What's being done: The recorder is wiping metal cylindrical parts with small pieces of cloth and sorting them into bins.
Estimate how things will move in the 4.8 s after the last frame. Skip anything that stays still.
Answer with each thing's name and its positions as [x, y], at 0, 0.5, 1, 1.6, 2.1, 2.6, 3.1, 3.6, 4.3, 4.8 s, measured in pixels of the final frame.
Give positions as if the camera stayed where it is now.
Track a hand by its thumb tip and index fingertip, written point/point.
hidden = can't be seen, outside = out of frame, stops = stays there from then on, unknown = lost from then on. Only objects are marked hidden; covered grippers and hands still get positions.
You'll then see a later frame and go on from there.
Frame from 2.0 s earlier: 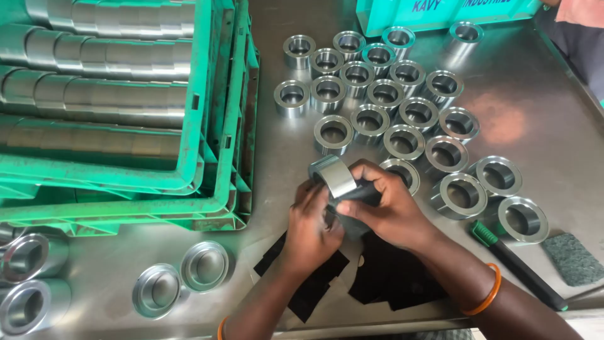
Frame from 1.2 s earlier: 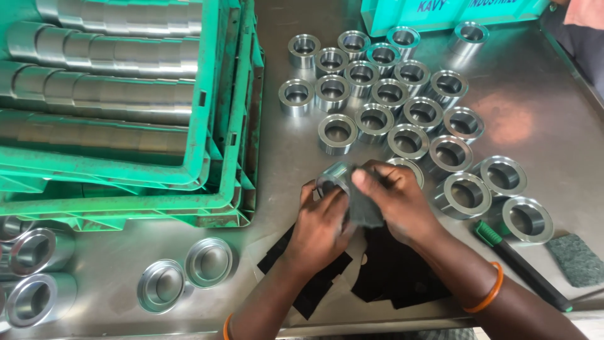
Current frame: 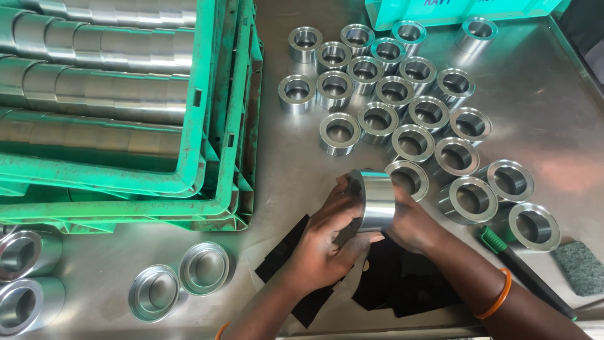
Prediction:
shiny metal cylindrical ring: [372, 200] [371, 204] [336, 194] [325, 218] [297, 196] [270, 187] stops
shiny metal cylindrical ring: [406, 180] [406, 180] [406, 180] [406, 180] [389, 184] [352, 205] [367, 206] [365, 203] [353, 194] [324, 200]
left hand: [368, 235]/[369, 208] [371, 239]/[373, 214] [304, 180]/[327, 186] [290, 175]/[341, 171] [314, 202]/[304, 154] [327, 195]/[351, 208] [371, 244]/[368, 215] [374, 240]/[368, 219] [357, 223]/[352, 195] [278, 181]/[333, 180]
right hand: [370, 201]/[354, 177] [366, 197]/[357, 167] [359, 201]/[344, 187] [358, 218]/[348, 197] [373, 175]/[381, 167] [362, 202]/[344, 181] [362, 194]/[352, 170] [356, 207]/[345, 180] [368, 191]/[354, 165] [345, 245]/[331, 220]

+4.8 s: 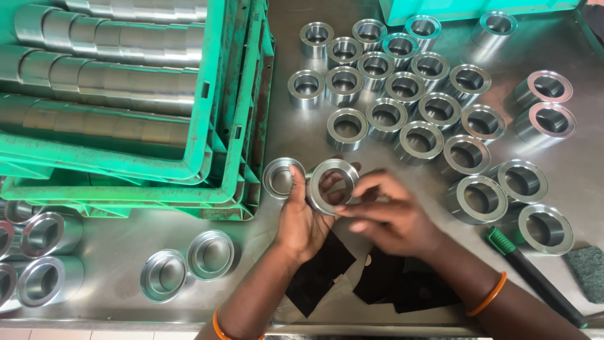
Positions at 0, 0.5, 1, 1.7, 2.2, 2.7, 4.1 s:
shiny metal cylindrical ring: [334, 187] [311, 183] [274, 156] [266, 138] [278, 150] stops
shiny metal cylindrical ring: [346, 128] [346, 128] [351, 150] [341, 172] [363, 183] [361, 192] [366, 190]
left hand: [289, 166]/[343, 168] [341, 193]/[323, 156] [286, 180]/[285, 140] [305, 150]/[288, 136] [362, 214]/[360, 197] [365, 222]/[360, 198] [364, 230]/[362, 206]
right hand: [352, 232]/[340, 206] [377, 200]/[346, 159] [348, 175]/[350, 152] [351, 186]/[353, 148] [355, 187]/[346, 161] [361, 186]/[352, 153] [354, 194]/[354, 159]

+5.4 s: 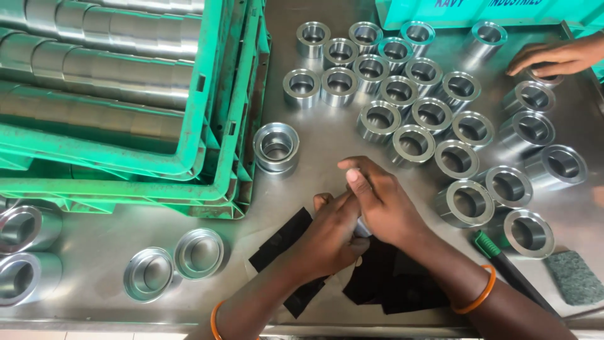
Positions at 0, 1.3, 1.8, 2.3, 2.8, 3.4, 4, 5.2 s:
shiny metal cylindrical ring: [362, 222] [319, 175] [330, 184] [354, 201] [297, 167] [338, 180] [345, 200] [362, 198]
black wiping cloth: [288, 260] [297, 280] [399, 144] [354, 173] [327, 295] [291, 291] stops
left hand: [361, 245]/[369, 206] [340, 211]/[323, 179] [353, 224]/[344, 184] [284, 180]/[362, 194] [210, 176]/[311, 155] [339, 223]/[340, 195] [349, 232]/[347, 216] [355, 226]/[363, 200]
right hand: [350, 170]/[345, 163] [318, 274]/[321, 257] [432, 129]/[411, 109] [382, 179]/[355, 163] [331, 259]/[318, 268] [357, 189]/[344, 171] [366, 191]/[350, 167] [351, 196]/[346, 164]

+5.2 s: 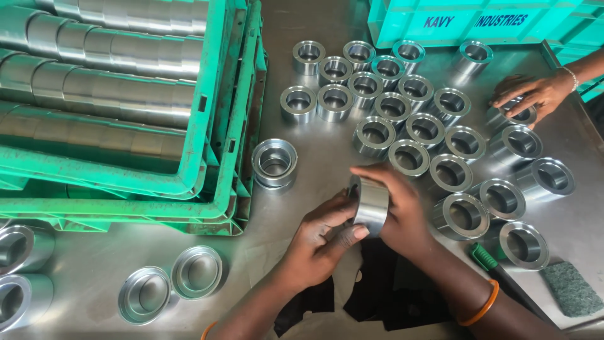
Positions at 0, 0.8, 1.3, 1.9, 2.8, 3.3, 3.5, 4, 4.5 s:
shiny metal cylindrical ring: [369, 205] [321, 200] [329, 223] [306, 213] [297, 205] [314, 209] [324, 219] [323, 220] [314, 209]
black wiping cloth: [307, 300] [307, 300] [307, 300] [307, 300] [324, 299] [374, 187] [355, 193] [319, 219] [343, 202]
left hand: [364, 232]/[371, 207] [280, 178]/[326, 173] [308, 183]/[338, 172] [287, 189]/[296, 159] [264, 181]/[299, 172] [285, 185]/[312, 181] [298, 188]/[323, 187] [304, 191]/[321, 195] [292, 185]/[305, 187]
right hand: [357, 204]/[352, 172] [329, 237]/[326, 206] [325, 268]/[318, 212] [331, 273]/[322, 246] [338, 312]/[327, 289] [362, 203]/[368, 191] [353, 205]/[349, 193] [341, 233]/[324, 227] [351, 217]/[339, 200]

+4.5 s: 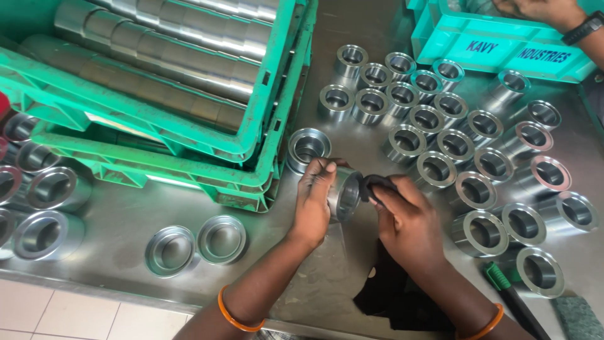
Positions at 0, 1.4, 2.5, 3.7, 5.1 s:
shiny metal cylindrical ring: [344, 194] [330, 185] [336, 199] [328, 187] [328, 187]
shiny metal cylindrical ring: [435, 172] [435, 172] [428, 169] [393, 198] [381, 203]
black wiping cloth: [376, 188] [339, 234] [318, 280] stops
left hand: [330, 167]/[339, 171] [310, 157]/[332, 154] [342, 213]/[357, 191] [392, 227]/[390, 201] [381, 257]/[394, 226]
right hand: [380, 203]/[374, 185] [338, 239]/[337, 237] [401, 182]/[401, 153] [387, 194]/[388, 161] [374, 194]/[387, 159]

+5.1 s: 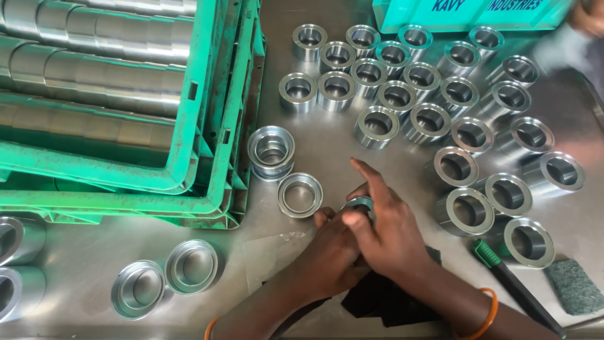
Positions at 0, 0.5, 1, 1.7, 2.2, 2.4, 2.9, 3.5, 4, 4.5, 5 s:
shiny metal cylindrical ring: [359, 210] [383, 238] [368, 213] [366, 211] [349, 227] [361, 214] [353, 219] [379, 254] [387, 261] [390, 258] [388, 255]
left hand: [368, 267]/[377, 232] [390, 285]/[387, 219] [378, 247]/[377, 223] [383, 246]/[368, 223] [346, 214]/[330, 233] [369, 235]/[366, 224] [348, 211]/[350, 224] [389, 286]/[391, 247] [385, 289]/[383, 256] [384, 286]/[384, 257] [384, 284]/[381, 256]
right hand: [345, 210]/[359, 161] [372, 169]/[340, 194] [356, 210]/[361, 176] [350, 214]/[350, 182] [350, 215]/[345, 186] [344, 218]/[349, 181] [372, 210]/[359, 174] [415, 231]/[396, 211] [364, 200]/[350, 205] [373, 189]/[351, 200] [366, 192]/[347, 197]

